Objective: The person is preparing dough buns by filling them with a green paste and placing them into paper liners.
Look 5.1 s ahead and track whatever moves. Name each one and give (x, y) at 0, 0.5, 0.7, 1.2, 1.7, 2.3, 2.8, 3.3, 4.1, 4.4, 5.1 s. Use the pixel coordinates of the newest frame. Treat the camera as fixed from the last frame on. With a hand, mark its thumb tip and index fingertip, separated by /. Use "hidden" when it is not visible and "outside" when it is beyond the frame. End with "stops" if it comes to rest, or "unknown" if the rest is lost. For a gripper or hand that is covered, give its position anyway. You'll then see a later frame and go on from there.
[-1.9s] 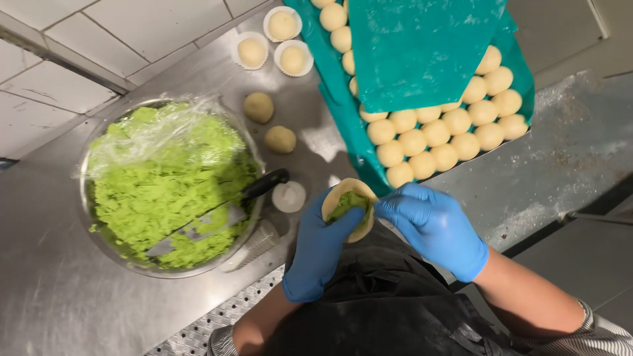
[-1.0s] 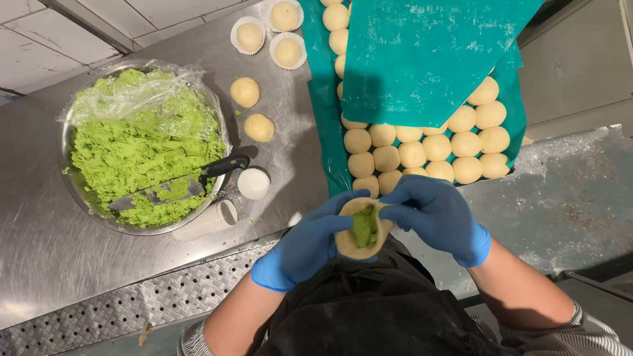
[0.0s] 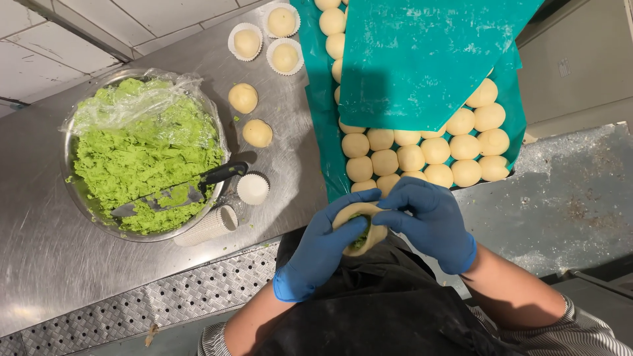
dough bun with green filling: (359, 228) (367, 240) (369, 235) (375, 231) (370, 211) (377, 213) (394, 231) (394, 231) (389, 256) (386, 242) (392, 206)
left hand: (364, 227)/(377, 198) (367, 230)/(384, 204) (366, 226)/(391, 199) (374, 224)/(395, 206) (366, 210)/(386, 190) (374, 214)/(393, 188) (385, 219)/(414, 204) (396, 192)/(424, 179) (372, 184)/(434, 201) (374, 192)/(425, 188) (370, 198)/(396, 178)
right hand: (379, 223)/(383, 209) (383, 245)/(382, 224) (387, 233)/(387, 214) (388, 241)/(390, 224) (383, 220)/(388, 199) (388, 221)/(394, 206) (399, 239)/(399, 212) (397, 252)/(412, 231) (391, 265)/(400, 255) (390, 243)/(398, 233) (390, 213)/(408, 200)

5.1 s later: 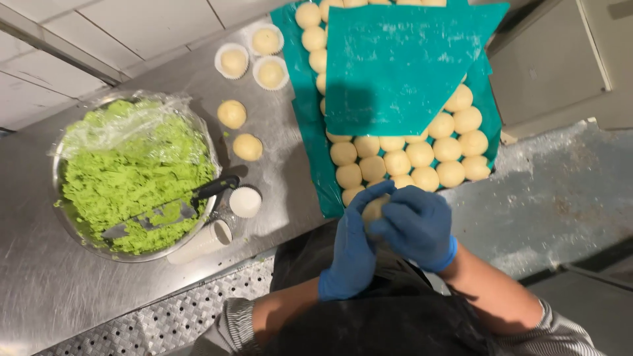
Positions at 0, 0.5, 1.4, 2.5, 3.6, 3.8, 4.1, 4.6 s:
dough bun with green filling: (376, 216) (377, 232) (371, 229) (406, 199) (398, 223) (396, 229) (371, 232) (381, 221)
small stack of white paper liners: (244, 202) (244, 202) (244, 202) (249, 200) (266, 188) (277, 196) (271, 188) (271, 188)
left hand: (354, 209)/(379, 188) (356, 207)/(384, 197) (370, 223)/(379, 206) (254, 208)/(252, 207) (282, 196)/(269, 196) (293, 199)/(278, 196) (358, 235)/(347, 228) (367, 284)/(361, 266)
right hand: (375, 222)/(391, 208) (370, 255)/(388, 239) (417, 223)/(403, 210) (418, 173)/(383, 183) (390, 198)/(374, 206) (389, 213)/(373, 212) (363, 210)/(352, 222) (354, 231)/(359, 227)

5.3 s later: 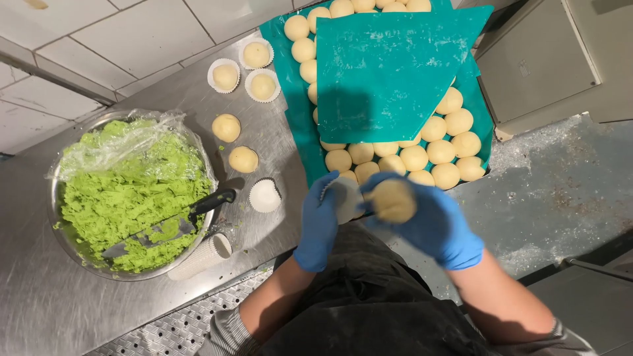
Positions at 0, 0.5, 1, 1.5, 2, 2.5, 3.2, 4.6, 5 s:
dough bun with green filling: (393, 201) (364, 195) (320, 189) (304, 153) (291, 121) stops
white paper liner: (345, 199) (354, 196) (321, 191) (280, 128) (291, 122) stops
small stack of white paper liners: (265, 196) (265, 196) (265, 196) (265, 196) (271, 204) (282, 190) hidden (301, 180) (301, 180)
white paper liner: hidden hidden hidden hidden hidden (279, 220) (207, 308) (247, 251) (278, 208)
black-handled knife: (172, 226) (172, 226) (172, 226) (172, 226) (172, 226) (172, 226) (174, 227) (185, 203) (185, 203)
left hand: (330, 195)/(338, 175) (334, 189)/(359, 174) (300, 194)/(300, 183) (262, 238)/(266, 228) (257, 235)/(249, 222) (274, 210)/(279, 204) (200, 302)/(204, 286) (241, 241)/(248, 228) (275, 213)/(261, 203)
right hand: (400, 192)/(375, 180) (357, 212)/(359, 172) (314, 184)/(315, 161) (257, 128)/(253, 109) (272, 193)/(274, 189) (289, 179)/(287, 174) (217, 201)/(217, 195) (285, 143)/(288, 139) (276, 138)/(269, 128)

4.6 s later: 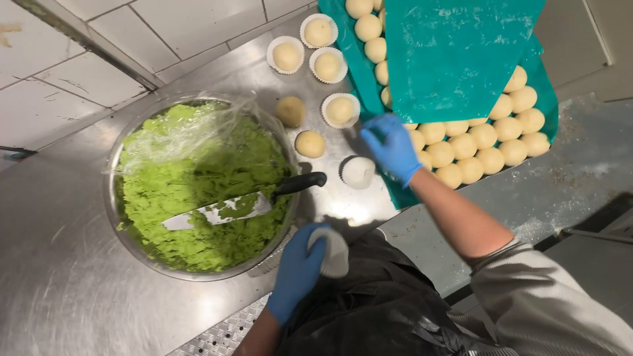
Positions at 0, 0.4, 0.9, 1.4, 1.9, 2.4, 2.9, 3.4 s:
plain dough ball: (310, 144) (310, 144) (327, 150) (430, 173) (475, 175) (478, 165) (484, 169) (485, 163)
white paper liner: (330, 251) (336, 208) (337, 202) stops
left hand: (321, 242)/(323, 229) (334, 213)/(315, 203) (361, 215)/(341, 199) (422, 174)/(408, 154) (472, 183)/(454, 160) (473, 179)/(454, 160) (480, 172)/(467, 157) (468, 173)/(460, 165)
right hand: (359, 140)/(361, 135) (343, 135)/(335, 125) (331, 163)/(331, 149) (432, 172)/(424, 150) (472, 178)/(462, 159) (478, 163)/(470, 158) (485, 165)/(477, 157) (502, 169)/(493, 147)

